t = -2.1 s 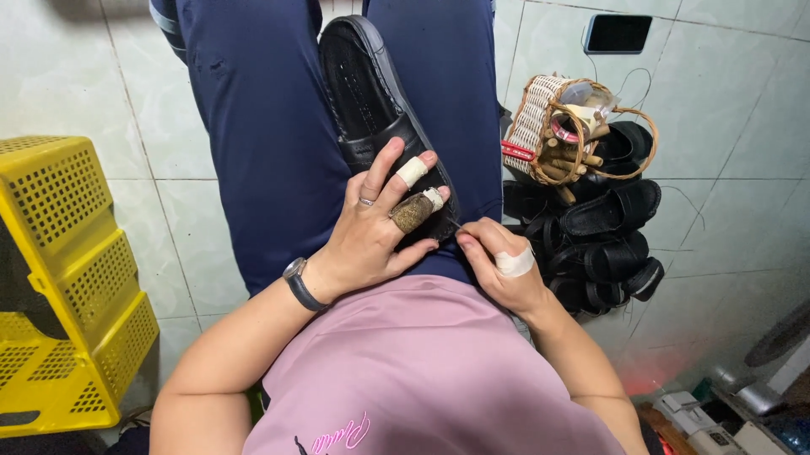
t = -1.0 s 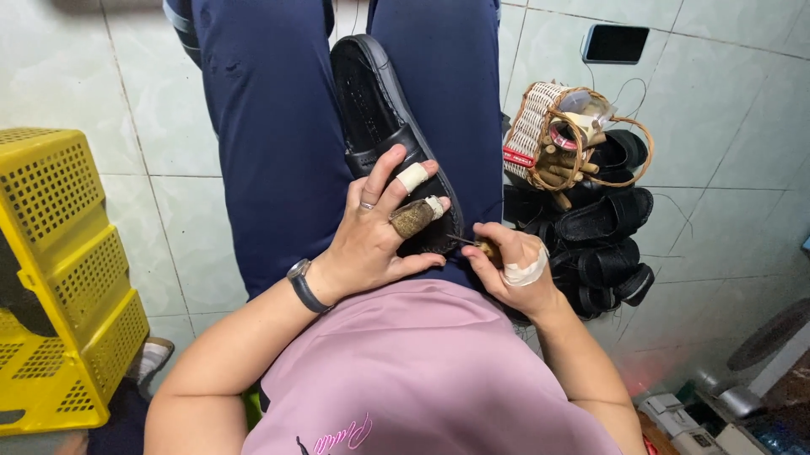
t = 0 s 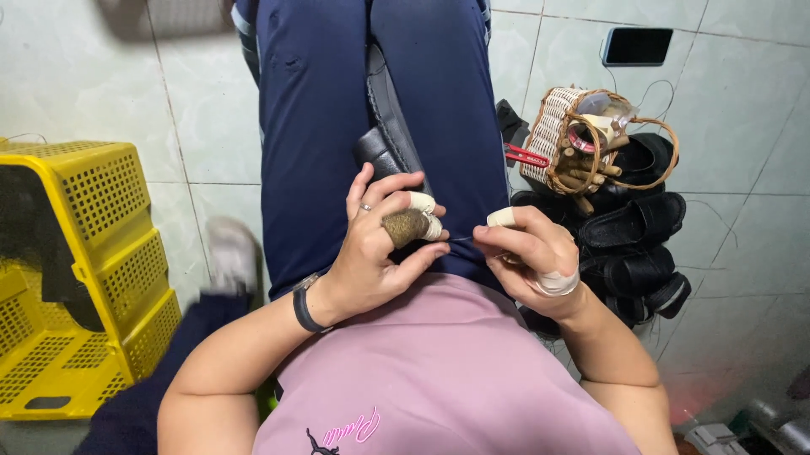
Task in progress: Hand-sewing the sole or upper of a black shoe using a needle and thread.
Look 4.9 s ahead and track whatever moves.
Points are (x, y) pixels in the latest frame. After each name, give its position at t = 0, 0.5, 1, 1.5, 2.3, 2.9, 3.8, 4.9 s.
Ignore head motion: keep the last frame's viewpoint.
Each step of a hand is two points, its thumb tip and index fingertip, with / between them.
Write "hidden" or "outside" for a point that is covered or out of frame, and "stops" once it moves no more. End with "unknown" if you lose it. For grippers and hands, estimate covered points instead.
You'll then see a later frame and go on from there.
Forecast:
wooden-handled awl: (504, 253) (513, 258) (518, 253) (508, 231) (509, 218) (484, 229) (447, 244) (444, 256)
thin black thread: (461, 239) (472, 234) (481, 187) (460, 225) (457, 228) (401, 239) (335, 192) (464, 158)
left hand: (449, 247)/(444, 235) (467, 244)/(465, 231) (463, 240)/(446, 208) (427, 234)/(422, 228) (406, 244)/(405, 238) (368, 240)/(371, 230) (310, 221)/(310, 194) (447, 268)/(444, 190)
right hand: (482, 241)/(473, 235) (479, 245)/(493, 234) (481, 238)/(496, 235) (494, 219)/(487, 201) (503, 196)/(486, 191) (448, 227)/(425, 211) (460, 253)/(456, 241) (445, 265)/(449, 245)

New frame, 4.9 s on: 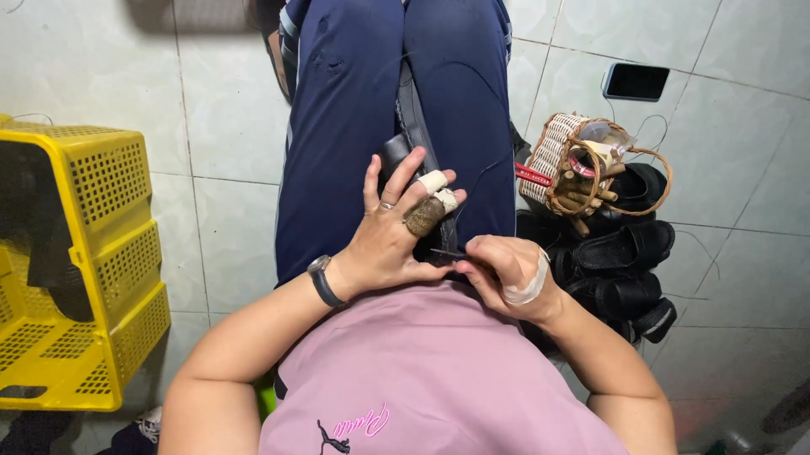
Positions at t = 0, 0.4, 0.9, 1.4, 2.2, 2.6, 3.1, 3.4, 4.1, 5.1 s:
black slide sandal: (413, 152) (413, 154) (413, 151) (413, 153) (431, 164) (432, 166) (430, 162) (428, 158) (424, 151) (417, 142)
wooden-handled awl: (461, 257) (465, 246) (460, 255) (468, 238) (484, 226) (480, 252) (478, 250) (483, 250) (498, 240) (562, 208)
thin black thread: (487, 164) (491, 151) (480, 102) (482, 127) (510, 146) (513, 156) (504, 153) (491, 169) (472, 228) (492, 209)
left hand: (463, 269)/(467, 193) (466, 268)/(470, 189) (464, 272)/(468, 191) (467, 264)/(446, 212) (470, 240)/(444, 213) (465, 258)/(440, 209) (466, 261)/(451, 205) (470, 258)/(456, 202) (468, 256)/(460, 202) (465, 245)/(461, 207)
right hand: (460, 266)/(467, 247) (456, 253)/(462, 231) (455, 263)/(462, 246) (467, 249)/(470, 229) (474, 231)/(482, 211) (479, 260)/(474, 243) (481, 255)/(479, 233) (478, 249)/(476, 246) (475, 233)/(469, 229) (532, 188)/(526, 179)

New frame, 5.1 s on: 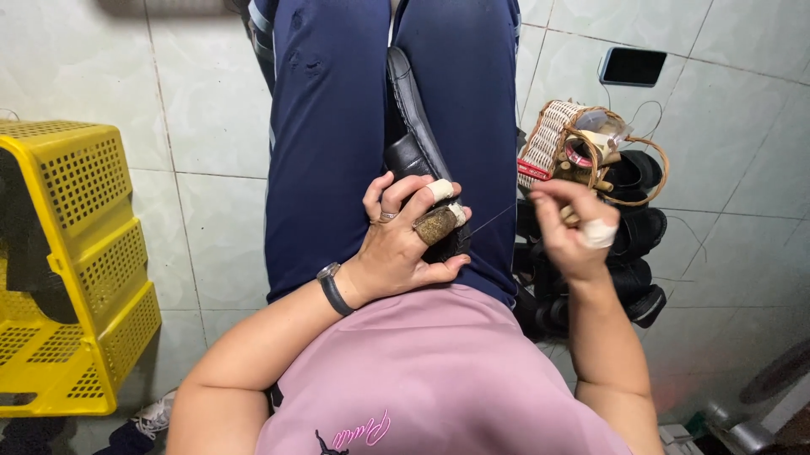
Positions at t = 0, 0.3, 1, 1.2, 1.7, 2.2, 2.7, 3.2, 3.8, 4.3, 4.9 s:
wooden-handled awl: (568, 216) (582, 230) (504, 248) (510, 247) (508, 253) (491, 262) (524, 263) (513, 248) (543, 240) (512, 259) (530, 245)
thin black thread: (496, 216) (508, 216) (471, 232) (473, 234) (472, 230) (462, 236) (487, 244) (477, 238) (490, 231) (478, 238) (482, 230)
right hand: (537, 194)/(532, 185) (547, 207)/(549, 195) (481, 234)/(477, 230) (489, 232)/(483, 227) (490, 236)/(479, 229) (463, 242)/(467, 227) (499, 255)/(499, 234) (485, 236)/(481, 232) (507, 224)/(506, 218) (486, 247)/(481, 239) (503, 227)/(493, 228)

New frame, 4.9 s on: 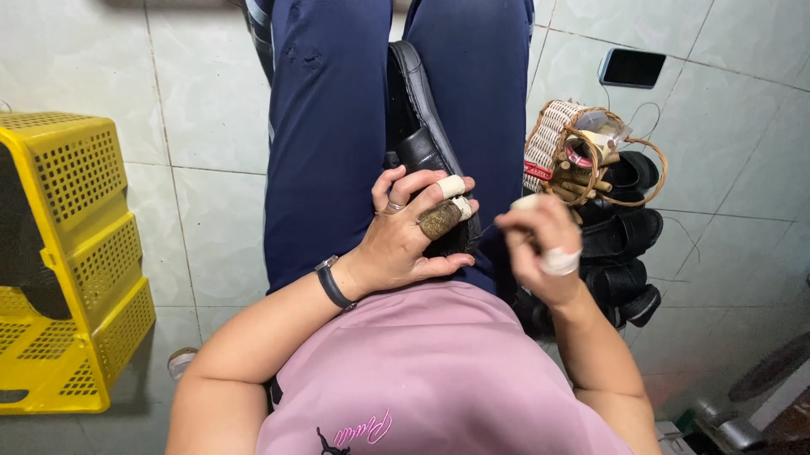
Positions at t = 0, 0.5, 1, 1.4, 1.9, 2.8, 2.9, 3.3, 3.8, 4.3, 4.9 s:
black slide sandal: (421, 148) (427, 156) (387, 339) (375, 330) (370, 277) (383, 296) (385, 300) (386, 310) (388, 313) (388, 318) (399, 325)
wooden-handled awl: (537, 243) (528, 252) (561, 337) (503, 279) (488, 229) hidden hidden hidden hidden hidden (513, 267)
thin black thread: (489, 227) (416, 207) (343, 187) stops
left hand: (480, 263)/(470, 212) (489, 276)/(494, 237) (442, 382)/(479, 341) (427, 293)/(424, 258) (417, 232)/(429, 208) (432, 239)/(434, 208) (434, 244)/(435, 211) (435, 259)/(438, 225) (435, 261)/(435, 229) (439, 267)/(437, 235) (446, 278)/(443, 246)
right hand: (509, 225)/(499, 226) (489, 251)/(524, 208) (512, 350)/(528, 310) (442, 288)/(454, 245) (487, 236)/(468, 215) (480, 241)/(444, 209) (482, 243)/(446, 211) (492, 256)/(451, 232) (493, 259)/(454, 226) (491, 258)/(451, 234) (471, 272)/(481, 226)

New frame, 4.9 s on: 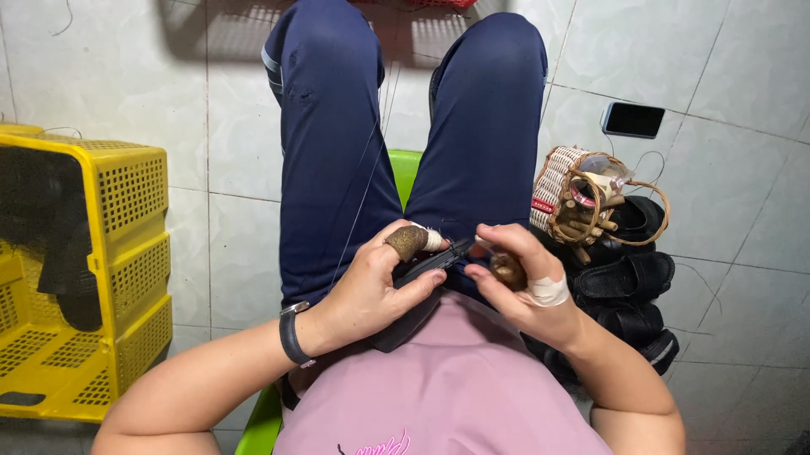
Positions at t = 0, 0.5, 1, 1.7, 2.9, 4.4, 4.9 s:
wooden-handled awl: (505, 268) (488, 286) (501, 267) (500, 245) (504, 230) (499, 276) (523, 239)
thin black thread: (364, 196) (454, 248) (461, 246) (460, 231) (472, 219) (470, 252) (468, 233)
right hand: (469, 274)/(477, 230) (465, 270)/(487, 248) (470, 260)/(493, 230) (466, 243)/(483, 192) (465, 233)/(485, 181) (466, 264)/(492, 246) (491, 230)/(493, 204)

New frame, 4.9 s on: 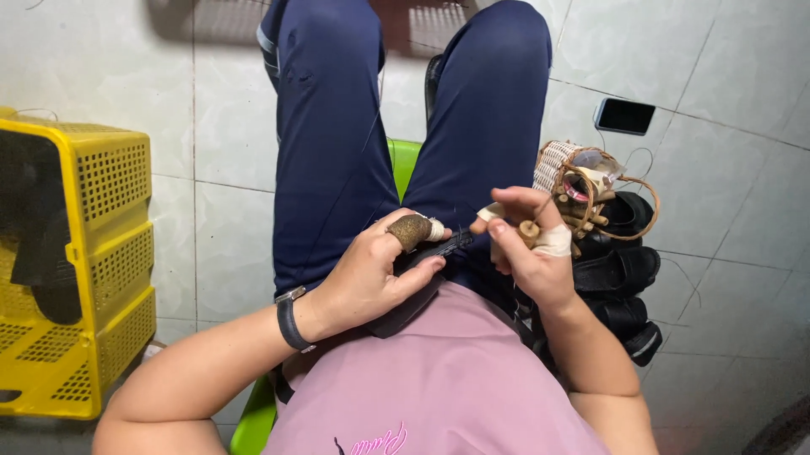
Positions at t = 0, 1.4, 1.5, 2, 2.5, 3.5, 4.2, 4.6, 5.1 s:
black slide sandal: (397, 306) (391, 265) (390, 265) (403, 304) (412, 303) (468, 230) (455, 110) (450, 89) (453, 75)
wooden-handled awl: (528, 231) (519, 190) (517, 198) (520, 237) (536, 254) (565, 251) (565, 152) (584, 188) (554, 57)
thin black thread: (471, 225) (457, 188) (459, 188) (479, 221) (513, 231) (604, 171) (578, 59) hidden hidden
left hand: (446, 262)/(445, 236) (431, 238)/(437, 201) (432, 241)/(437, 204) (456, 284)/(455, 243) (460, 302)/(461, 255) (475, 236)/(456, 193) (489, 134)/(464, 52) (468, 116)/outside (476, 110)/outside
right hand: (495, 222)/(498, 196) (496, 174)/(489, 170) (490, 186)/(482, 191) (477, 238)/(472, 240) (513, 254)/(499, 261) (622, 221)/(593, 220) (602, 88)/(579, 86) (592, 138)/(607, 142) (535, 89)/(508, 46)

